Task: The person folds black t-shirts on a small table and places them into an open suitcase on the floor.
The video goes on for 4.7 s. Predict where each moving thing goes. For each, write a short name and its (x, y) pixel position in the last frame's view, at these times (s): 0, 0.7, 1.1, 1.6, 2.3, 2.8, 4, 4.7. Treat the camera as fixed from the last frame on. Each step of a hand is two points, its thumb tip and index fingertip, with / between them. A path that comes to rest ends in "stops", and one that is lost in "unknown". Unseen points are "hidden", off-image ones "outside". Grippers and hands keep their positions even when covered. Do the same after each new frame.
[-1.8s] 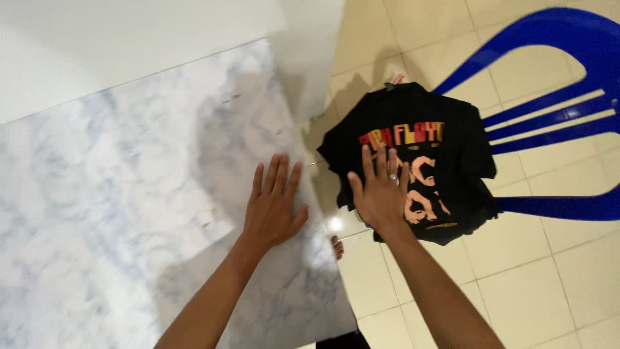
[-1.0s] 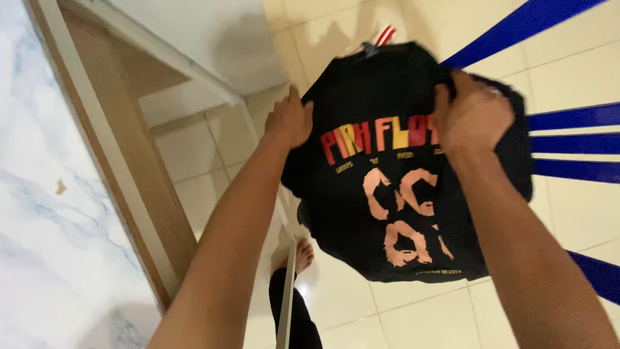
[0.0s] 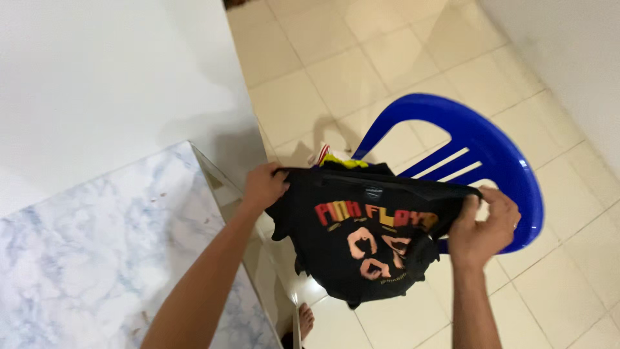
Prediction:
black Pink Floyd t-shirt: (363, 238) (267, 280) (202, 239) (187, 238) (86, 257) (55, 280) outside outside
left hand: (286, 175)/(287, 174) (126, 105)/(138, 90) (71, 148)/(87, 135) (78, 177)/(84, 138) outside outside outside outside
right hand: (476, 196)/(481, 193) outside outside/(145, 345) outside outside outside outside outside

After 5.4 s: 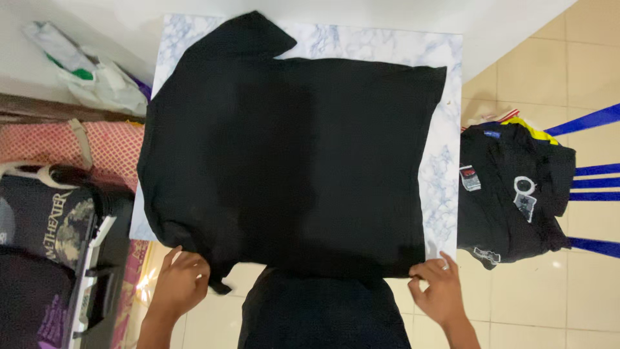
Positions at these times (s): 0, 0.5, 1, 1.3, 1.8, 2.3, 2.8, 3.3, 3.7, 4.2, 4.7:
black Pink Floyd t-shirt: (286, 165) (284, 155) (284, 155) (284, 155) (284, 155) (284, 155) (280, 163) (267, 159) (267, 159) (250, 163) (246, 153)
left hand: (199, 276)/(205, 276) (213, 210)/(214, 193) (213, 194)/(204, 170) (220, 173)/(217, 152) (208, 148)/(201, 120) (231, 95)/(219, 68) (227, 41)/(221, 36) (252, 67)/(246, 46) (311, 76)/(315, 53) (412, 79)/(418, 67) (421, 54)/(434, 53)
right hand: (414, 278)/(414, 275) (296, 228)/(290, 214) (333, 187)/(348, 169) (304, 165)/(327, 146) (406, 153)/(433, 140) (306, 129)/(314, 103) (423, 90)/(432, 92) (311, 115)/(326, 91) (420, 171)/(453, 163) (400, 288)/(422, 291) (402, 306)/(409, 309)

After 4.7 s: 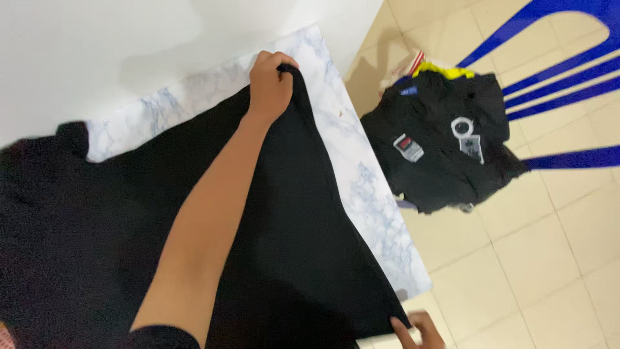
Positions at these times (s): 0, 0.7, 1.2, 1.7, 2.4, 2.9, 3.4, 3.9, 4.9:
black Pink Floyd t-shirt: (170, 252) (188, 240) (196, 232) (193, 225) (178, 244) (178, 244) (178, 244) (178, 244) (211, 236)
left hand: (281, 74)/(293, 69) (333, 162)/(357, 158) (324, 162)/(324, 165) (320, 147)/(324, 137) (326, 132)/(333, 100) (309, 107)/(303, 80) (313, 101)/(292, 56) (193, 329)/(174, 307) outside
right hand: (396, 316)/(404, 316) (396, 298)/(416, 291) (365, 240)/(372, 226) (335, 178)/(340, 173) (310, 258)/(317, 231) (377, 284)/(395, 260) (370, 281)/(388, 257) (221, 324)/(218, 286) (387, 275)/(393, 258)

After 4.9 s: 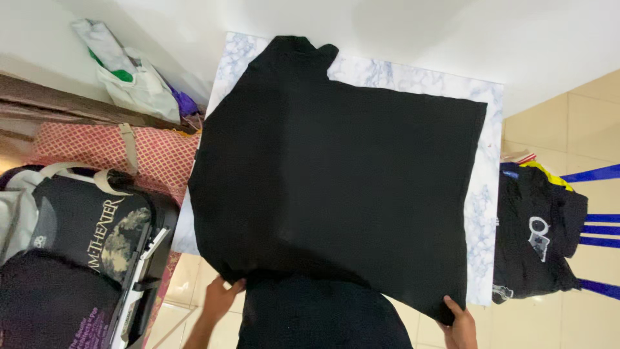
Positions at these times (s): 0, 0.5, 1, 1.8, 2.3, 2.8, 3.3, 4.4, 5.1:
black Pink Floyd t-shirt: (329, 184) (336, 167) (333, 170) (334, 163) (333, 172) (334, 174) (334, 174) (331, 174) (326, 174)
left hand: (242, 282)/(234, 279) (210, 208)/(221, 204) (221, 184)/(218, 177) (210, 210)/(200, 214) (197, 228)/(190, 234) (263, 225)/(242, 202) (230, 193)/(215, 178) (234, 197)/(232, 185) (228, 207)/(228, 188)
right hand: (450, 297)/(453, 290) (492, 259)/(492, 252) (485, 231)/(496, 227) (466, 250)/(466, 256) (468, 260)/(471, 268) (377, 241)/(383, 216) (360, 218)/(362, 211) (283, 199)/(292, 196) (270, 215)/(274, 200)

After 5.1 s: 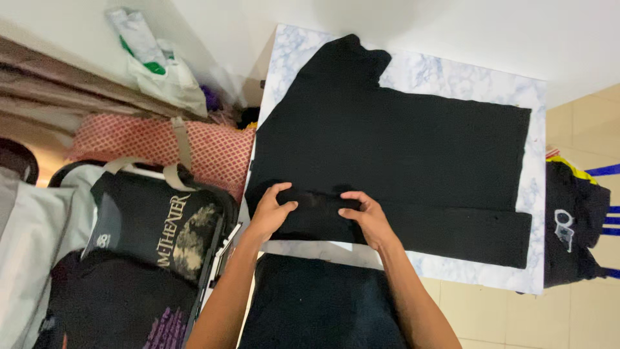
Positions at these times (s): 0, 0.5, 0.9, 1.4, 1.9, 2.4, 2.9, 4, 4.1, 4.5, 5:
black Pink Floyd t-shirt: (383, 170) (376, 165) (379, 163) (379, 163) (379, 163) (383, 171) (397, 173) (386, 187) (385, 187) (389, 191) (395, 190)
left hand: (296, 205)/(290, 185) (295, 215)/(283, 184) (326, 217)/(318, 186) (326, 206)/(313, 176) (367, 66)/(376, 54) (352, 63)/(348, 48) (338, 94)/(329, 83) (308, 187)/(308, 174) (307, 190)/(304, 180) (319, 175)/(319, 163) (308, 157)/(316, 134)
right hand: (339, 212)/(340, 197) (348, 216)/(349, 190) (371, 213)/(380, 189) (517, 216)/(538, 209) (492, 136)/(500, 121) (520, 112)/(516, 106) (534, 133)/(535, 125) (516, 191)/(518, 182) (522, 194)/(521, 183) (437, 178)/(439, 161) (340, 171)/(339, 157)

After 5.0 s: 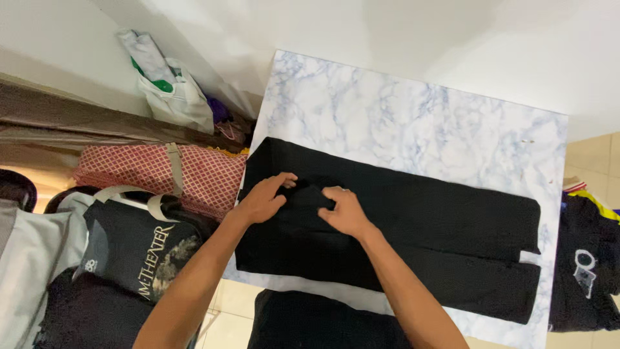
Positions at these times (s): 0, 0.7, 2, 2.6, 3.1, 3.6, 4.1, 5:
black Pink Floyd t-shirt: (378, 233) (371, 227) (378, 231) (376, 221) (380, 221) (381, 219) (378, 219) (379, 226)
left hand: (286, 198)/(296, 174) (289, 175)/(279, 164) (308, 191)/(309, 162) (299, 224)/(294, 223) (292, 212)/(289, 209) (283, 185)/(265, 186) (281, 176)/(259, 168) (269, 174)/(275, 162)
right hand: (321, 211)/(322, 195) (335, 185)/(348, 159) (403, 218)/(418, 197) (510, 270)/(516, 262) (516, 261)/(525, 255) (525, 231)/(537, 237) (529, 233)/(543, 244) (547, 246)/(543, 242)

